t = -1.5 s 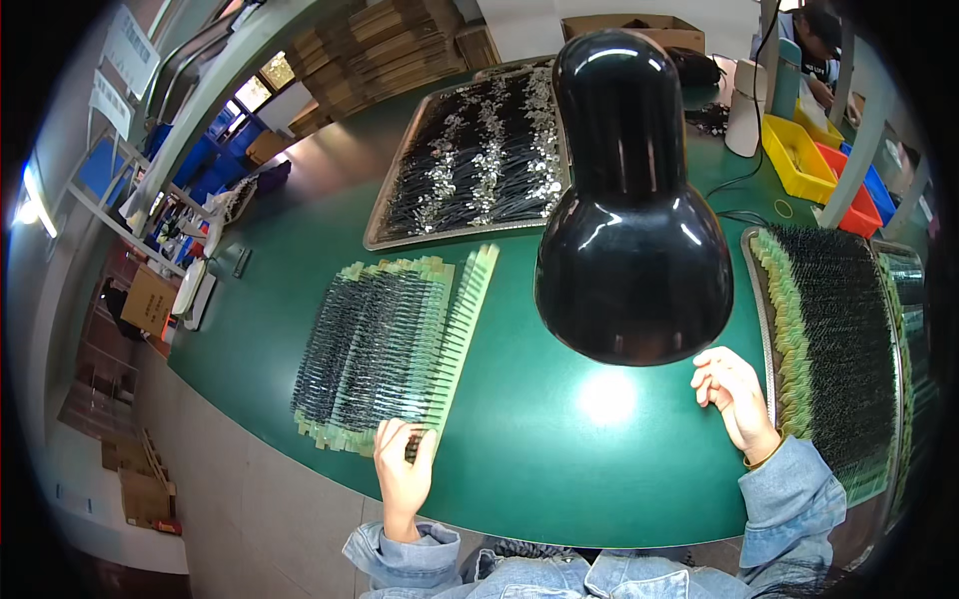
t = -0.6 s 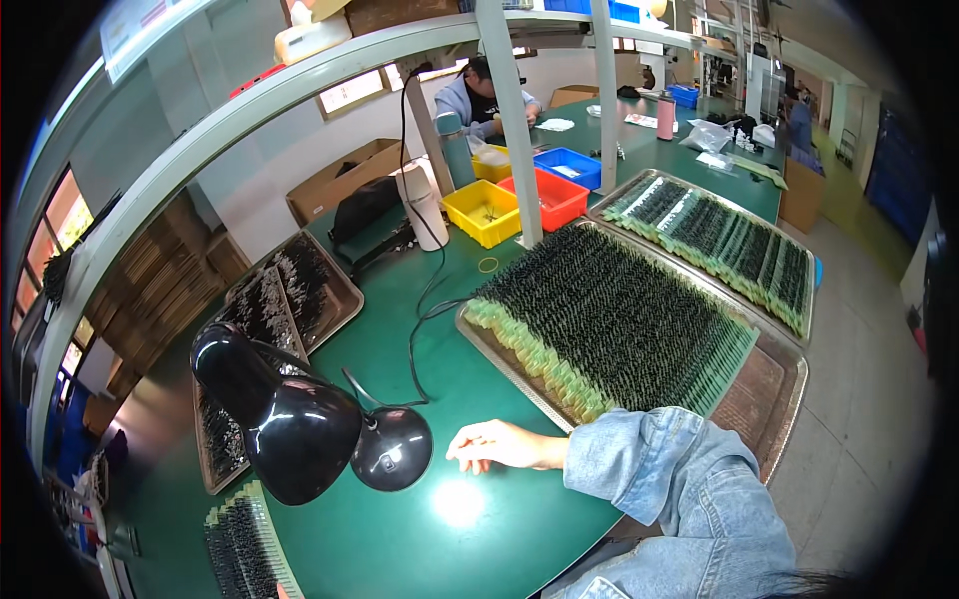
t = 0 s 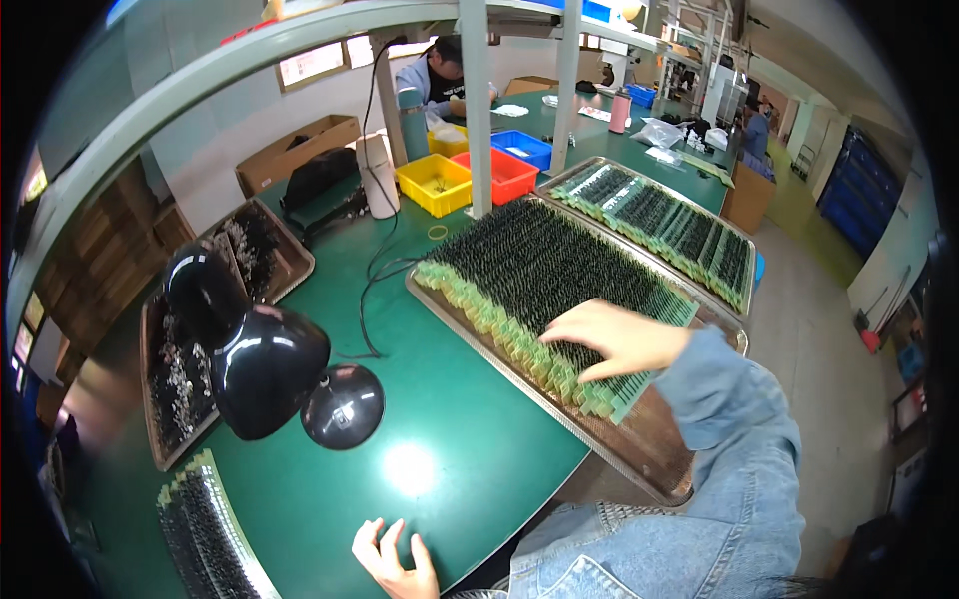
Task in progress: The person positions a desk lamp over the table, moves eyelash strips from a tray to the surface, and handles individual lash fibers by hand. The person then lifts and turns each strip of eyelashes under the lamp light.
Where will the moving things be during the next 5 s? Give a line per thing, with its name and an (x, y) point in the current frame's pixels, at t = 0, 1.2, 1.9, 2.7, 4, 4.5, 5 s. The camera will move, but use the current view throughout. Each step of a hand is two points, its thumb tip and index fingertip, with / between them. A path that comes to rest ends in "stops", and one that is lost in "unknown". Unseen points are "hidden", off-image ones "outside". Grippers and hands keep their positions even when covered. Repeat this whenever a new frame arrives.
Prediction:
bundle of green lash strips: (647, 364) (610, 348) (632, 360) (399, 452) (393, 442) stops
left hand: (415, 540)/(398, 526) (422, 533)/(407, 520) (439, 531)/(425, 516) (379, 567)/(355, 557) (387, 548)/(371, 538) (401, 541)/(384, 531) (403, 538)/(389, 529)
right hand: (585, 379)/(548, 338) (637, 340)/(615, 315) (648, 369)/(635, 335) (416, 468)/(367, 446) (556, 349)/(498, 303) (605, 342)/(562, 296) (602, 339)/(559, 299)

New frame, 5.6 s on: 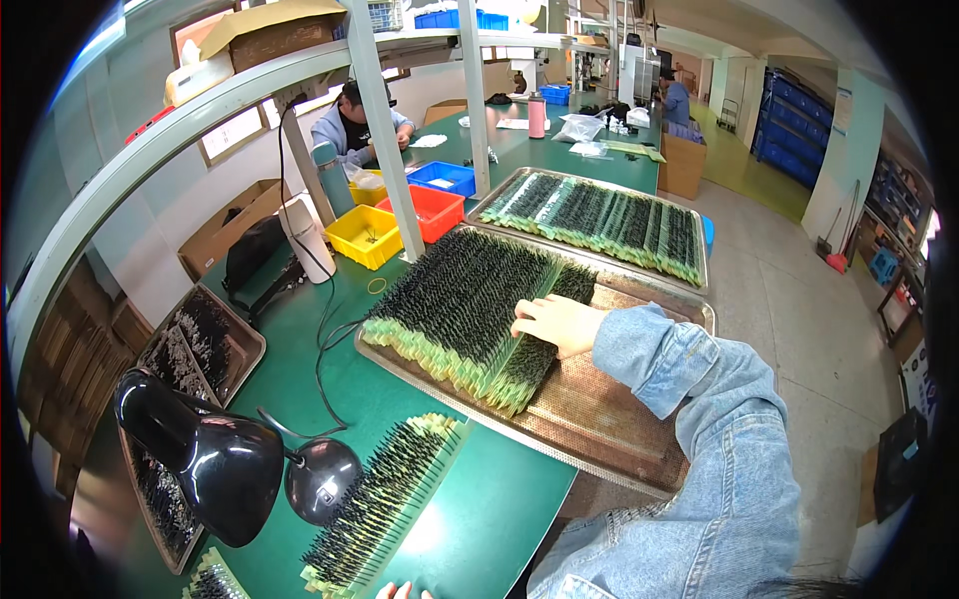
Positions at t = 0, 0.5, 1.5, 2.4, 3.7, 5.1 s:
bundle of green lash strips: (544, 341) (566, 350) (448, 528) (388, 565) (325, 582) (325, 582)
green strip of black lash fibers: hidden hidden hidden hidden (372, 582) outside
left hand: (425, 594)/(408, 588) (432, 594)/(413, 586) outside outside outside outside
right hand: (560, 351)/(522, 334) (575, 371)/(544, 349) (475, 545)/(414, 537) (496, 494)/(434, 480) (447, 459)/(438, 450) (412, 449)/(393, 441)

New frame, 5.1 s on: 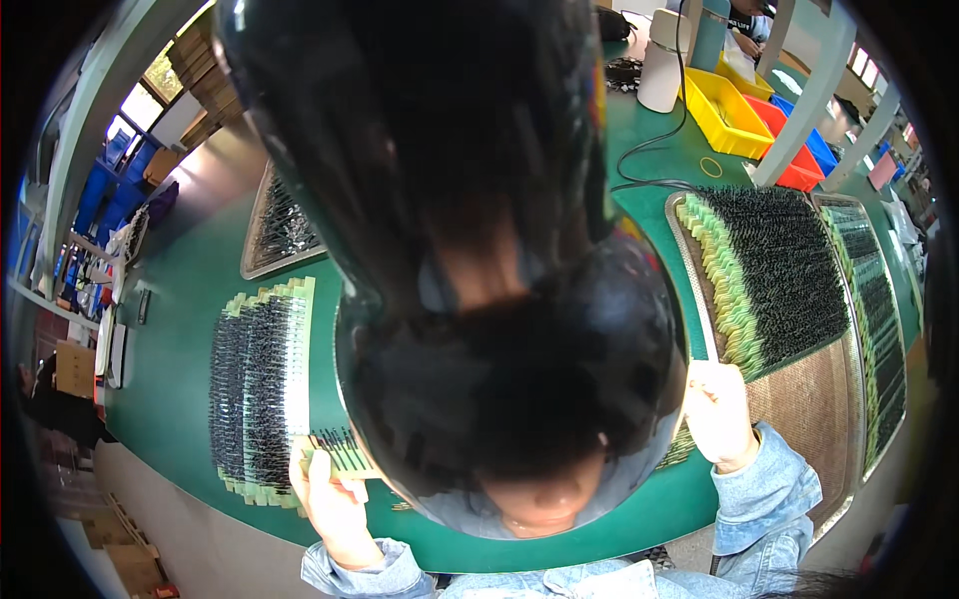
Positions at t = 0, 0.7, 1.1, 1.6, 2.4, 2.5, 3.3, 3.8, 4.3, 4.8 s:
green strip of black lash fibers: (348, 454) (451, 449) (453, 441) (435, 442) (678, 351) (699, 335) (449, 445) (454, 451) (611, 445) (658, 474)
left hand: (317, 452)/(305, 430) (420, 464)/(424, 451) (419, 453)/(407, 434) (408, 455)/(387, 427) (346, 453)/(357, 415) (362, 470)/(373, 425) (403, 457)/(408, 445) (411, 468)/(421, 464) (524, 495)/(534, 501) (576, 537)/(583, 511)
right hand: (670, 396)/(656, 365) (705, 334)/(703, 294) (732, 301)/(709, 288) (724, 302)/(702, 290) (730, 310)/(701, 313) (734, 303)/(700, 306) (726, 306)/(694, 296) (710, 326)/(699, 298) (733, 385)/(734, 376) (641, 507)/(622, 491)

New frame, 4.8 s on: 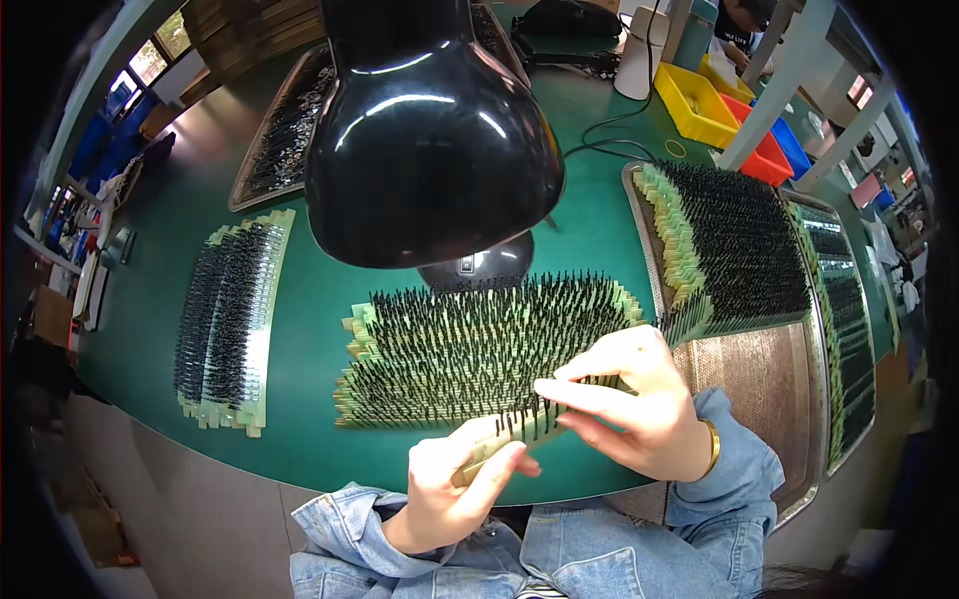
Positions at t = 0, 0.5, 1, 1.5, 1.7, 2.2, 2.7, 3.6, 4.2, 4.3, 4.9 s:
green strip of black lash fibers: (592, 382) (576, 412) (597, 396) (590, 400) (588, 400) (583, 399) (591, 399) (563, 392) (498, 364) (502, 368) (409, 340)
single black lash fiber: hidden hidden (589, 387) (578, 400) (587, 411) (574, 416) (541, 436) (637, 397) (576, 417) (593, 426) hidden
left hand: (507, 449)/(516, 423) (526, 456)/(531, 428) (520, 451)/(532, 435) (517, 451)/(529, 435) (516, 449)/(528, 434) (520, 452)/(533, 434) (531, 460)/(534, 429) (496, 432)/(506, 439) (388, 414)/(410, 415) (391, 417)/(415, 415) (278, 417)/(297, 408)
right hand: (575, 417)/(550, 381) (565, 416)/(571, 399) (608, 374)/(604, 361) (599, 389)/(603, 377) (600, 390)/(605, 377) (595, 409)/(575, 392) (570, 447)/(552, 416) (657, 362)/(654, 351) (597, 392)/(595, 382) (610, 395)/(609, 384) (697, 305)/(691, 314)

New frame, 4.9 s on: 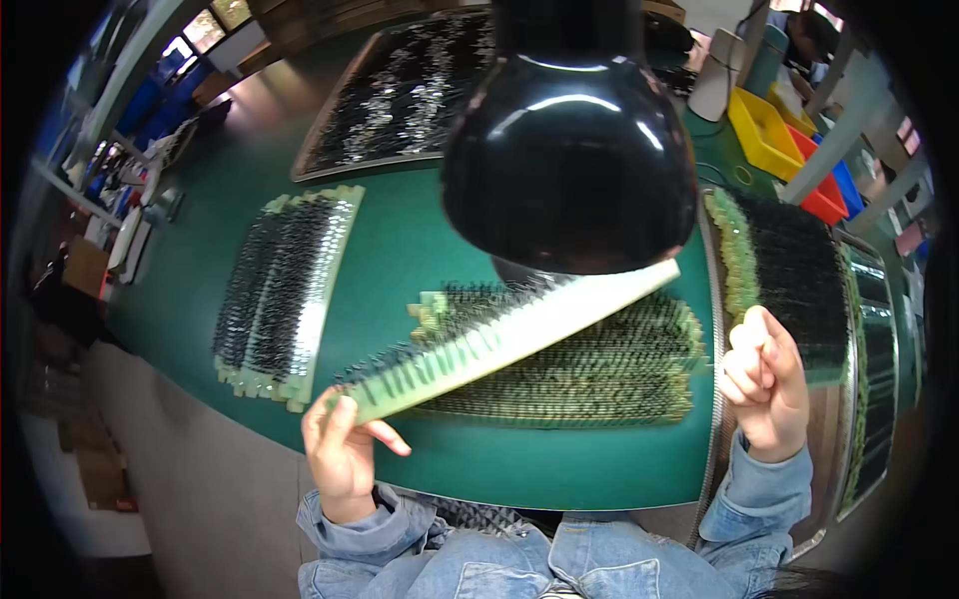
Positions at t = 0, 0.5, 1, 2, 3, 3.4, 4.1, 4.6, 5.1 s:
green strip of black lash fibers: (502, 338) (328, 285) (348, 299) stops
single black lash fiber: hidden hidden (602, 429) (586, 455) (584, 460) (585, 461) (585, 449) (586, 453) (590, 456)
left hand: (335, 399)/(356, 391) (302, 384)/(302, 381) (354, 392)/(340, 375) (574, 460)/(582, 458) (569, 467)/(580, 466) (573, 472)/(584, 463) (566, 467)/(580, 439) (575, 468)/(583, 448) (571, 466)/(585, 460)
right hand: (765, 338)/(757, 346) (692, 364)/(685, 367) (618, 410)/(616, 405) (594, 448)/(591, 444) (594, 457)/(586, 452) (594, 455)/(589, 444) (598, 457)/(598, 433) (601, 449)/(597, 435) (599, 443)/(591, 442)

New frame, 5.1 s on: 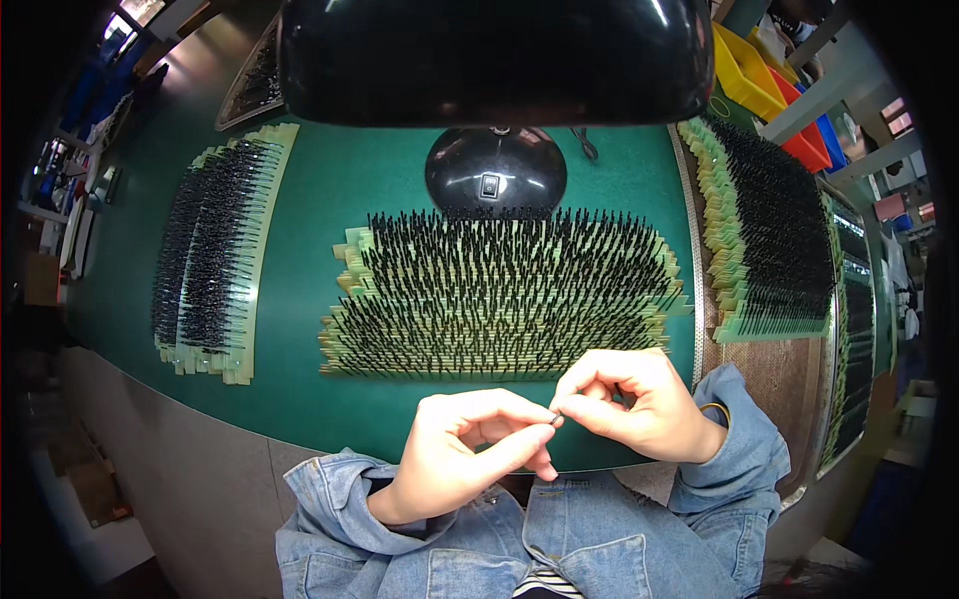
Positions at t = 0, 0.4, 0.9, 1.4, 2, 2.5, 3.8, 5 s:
left hand: (534, 432)/(551, 424) (521, 414)/(538, 381) (553, 421)/(560, 408) (530, 413)/(546, 405) (539, 421)/(549, 404) (542, 423)/(550, 401) (541, 426)/(557, 412) (532, 420)/(545, 422)
right hand: (567, 404)/(557, 401) (664, 304)/(543, 303) (652, 467)/(534, 341) (566, 404)/(567, 393) (569, 402)/(578, 382) (570, 405)/(570, 387) (573, 396)/(565, 381) (576, 387)/(570, 385)

